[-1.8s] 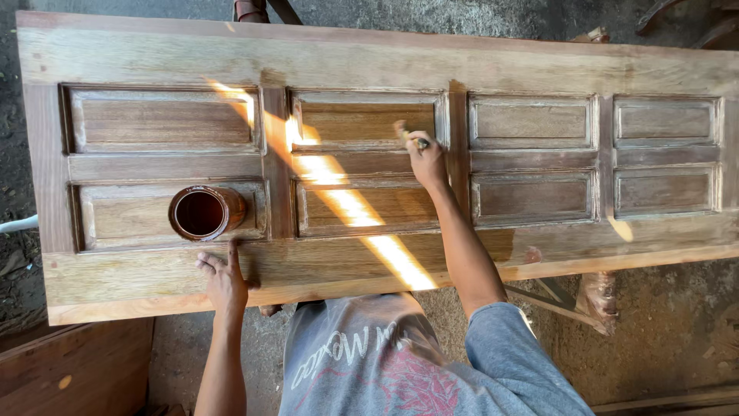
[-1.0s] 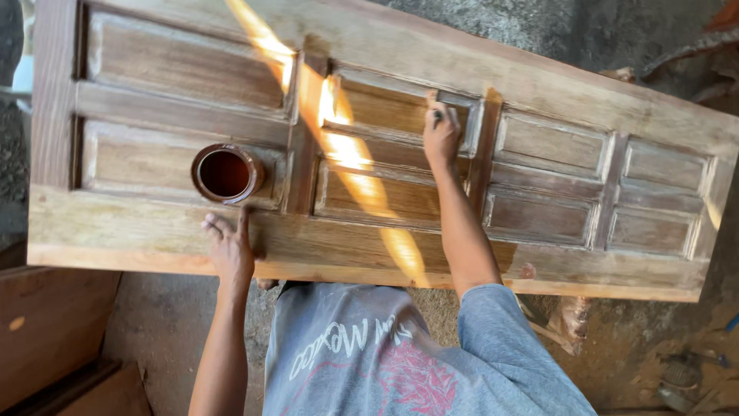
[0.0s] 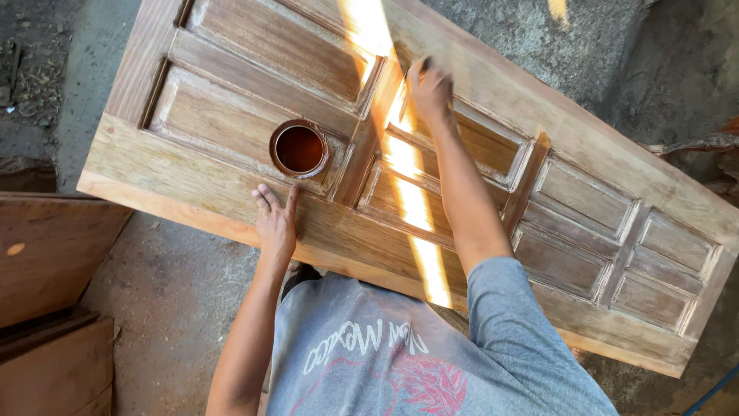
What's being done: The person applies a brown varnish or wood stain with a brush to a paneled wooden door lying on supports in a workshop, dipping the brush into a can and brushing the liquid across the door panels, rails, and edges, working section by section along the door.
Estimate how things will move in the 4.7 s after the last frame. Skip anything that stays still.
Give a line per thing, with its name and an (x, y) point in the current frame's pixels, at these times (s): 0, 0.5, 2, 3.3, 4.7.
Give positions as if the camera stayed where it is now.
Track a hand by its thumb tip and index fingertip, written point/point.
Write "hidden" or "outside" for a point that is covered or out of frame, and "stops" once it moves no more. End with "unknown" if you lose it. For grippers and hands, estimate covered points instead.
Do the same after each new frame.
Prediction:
paintbrush with yellow handle: (425, 66) (418, 114) (541, 193) (523, 146) hidden
left hand: (288, 226)/(293, 183) (283, 211)/(293, 179) (269, 194)/(238, 179) (264, 187)/(227, 183) (270, 196)/(233, 185)
right hand: (407, 64)/(412, 73) (412, 116)/(414, 110) (555, 194)/(552, 192) (517, 148)/(515, 138) unknown

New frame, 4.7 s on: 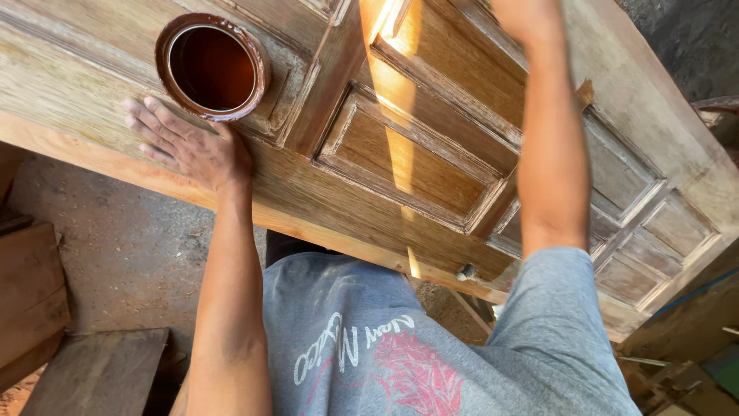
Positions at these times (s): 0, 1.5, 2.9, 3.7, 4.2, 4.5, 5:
paintbrush with yellow handle: hidden (222, 20) (307, 66) (586, 78) outside outside (594, 96)
left hand: (204, 119)/(142, 100) (232, 98)/(172, 87) (216, 101)/(153, 88) (205, 106)/(144, 92) (211, 109)/(146, 95) (202, 109)/(140, 93) (196, 110)/(136, 97)

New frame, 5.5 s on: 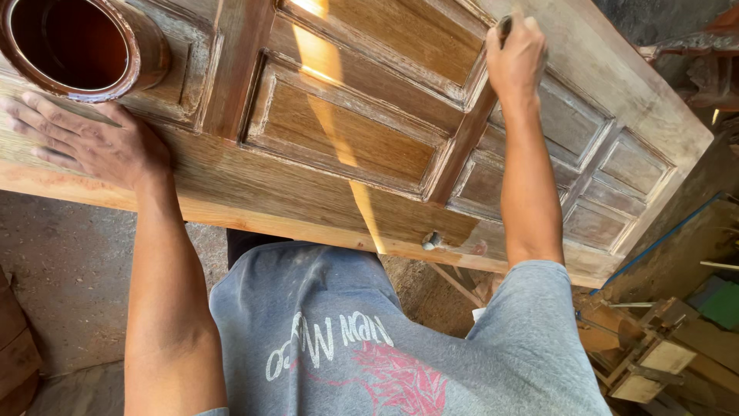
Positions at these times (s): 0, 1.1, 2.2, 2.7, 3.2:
paintbrush with yellow handle: (503, 28) (528, 44) (482, 7) hidden hidden
right hand: (492, 37)/(501, 41) (526, 42)/(527, 40) outside (338, 0)/outside (350, 28)/(349, 21)

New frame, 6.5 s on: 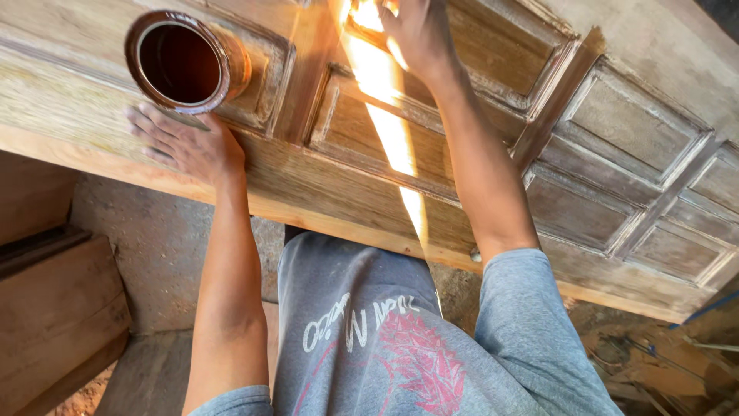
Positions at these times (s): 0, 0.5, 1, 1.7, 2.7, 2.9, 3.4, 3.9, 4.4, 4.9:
paintbrush with yellow handle: hidden outside outside outside (593, 43) (568, 47) (567, 87) (437, 42) (435, 37) outside
left hand: (194, 102)/(138, 102) (198, 109)/(140, 103) (188, 106)/(132, 105) (180, 104)/(129, 104) (177, 97)/(121, 102) (179, 99)/(124, 103) (183, 107)/(129, 107) (178, 99)/(123, 102) (187, 106)/(133, 103) (205, 111)/(145, 106)
right hand: (378, 24)/(386, 12) (370, 3)/(371, 8) outside outside (581, 47)/(587, 43) (562, 53)/(566, 51) (561, 83)/(563, 78) (449, 44)/(446, 57) (434, 46)/(443, 43) outside

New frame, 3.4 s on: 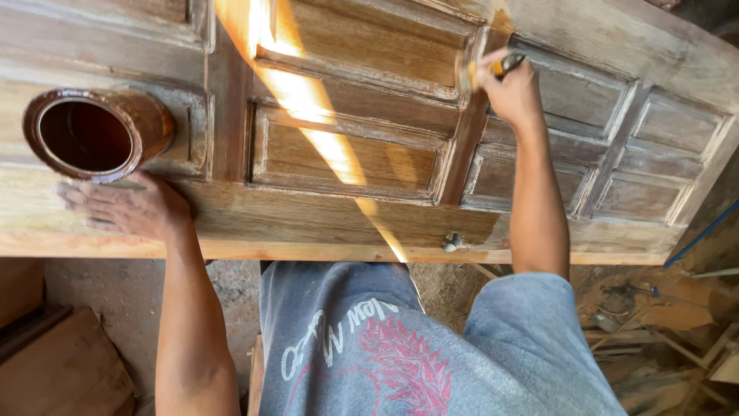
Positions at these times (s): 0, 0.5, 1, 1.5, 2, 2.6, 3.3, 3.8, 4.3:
paintbrush with yellow handle: (490, 69) (354, 54) (351, 50) outside (375, 53) (442, 104) (479, 301) (364, 337) (398, 343)
left hand: (121, 168)/(66, 180) (114, 162)/(58, 177) (125, 167)/(68, 176) (145, 167)/(80, 177) (126, 168)/(67, 182) (116, 153)/(53, 164) (207, 232)/(152, 212) (244, 341)/(229, 335) (267, 297)/(262, 299)
right hand: (483, 67)/(484, 62) (366, 54)/(367, 66) (351, 58)/(360, 54) (274, 20)/(280, 14) unknown

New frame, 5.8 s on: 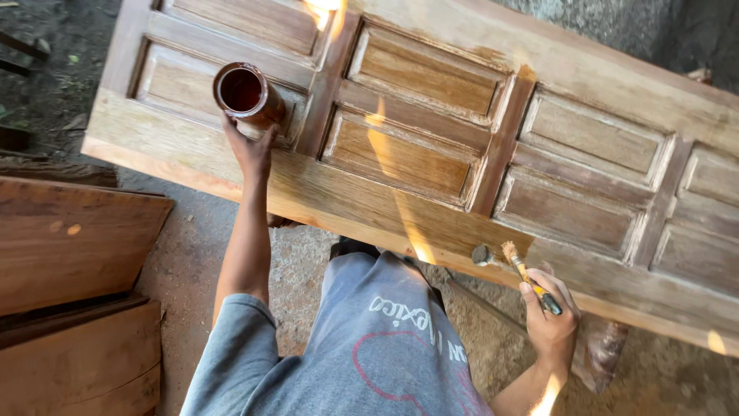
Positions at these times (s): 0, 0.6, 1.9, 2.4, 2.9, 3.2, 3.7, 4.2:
paintbrush with yellow handle: (530, 281) (453, 199) (349, 34) (456, 250) (525, 356) (579, 366) (628, 362) (631, 366)
open can of brown varnish: (248, 96) (233, 121) (217, 259) (261, 185) (392, 176) (415, 205) (408, 210) (401, 209)
left hand: (278, 121)/(222, 99) (268, 136)/(217, 122) (255, 264)/(191, 264) (286, 208)/(234, 172) (400, 204)/(379, 153) (423, 232)/(399, 185) (423, 227)/(390, 197) (402, 252)/(390, 236)
right hand: (526, 285)/(535, 273) (453, 204)/(455, 194) (333, 31)/(336, 26) (440, 247)/(443, 240) (525, 360)/(532, 358) (578, 368)/(586, 367) (625, 364)/(632, 361) (631, 369)/(637, 365)

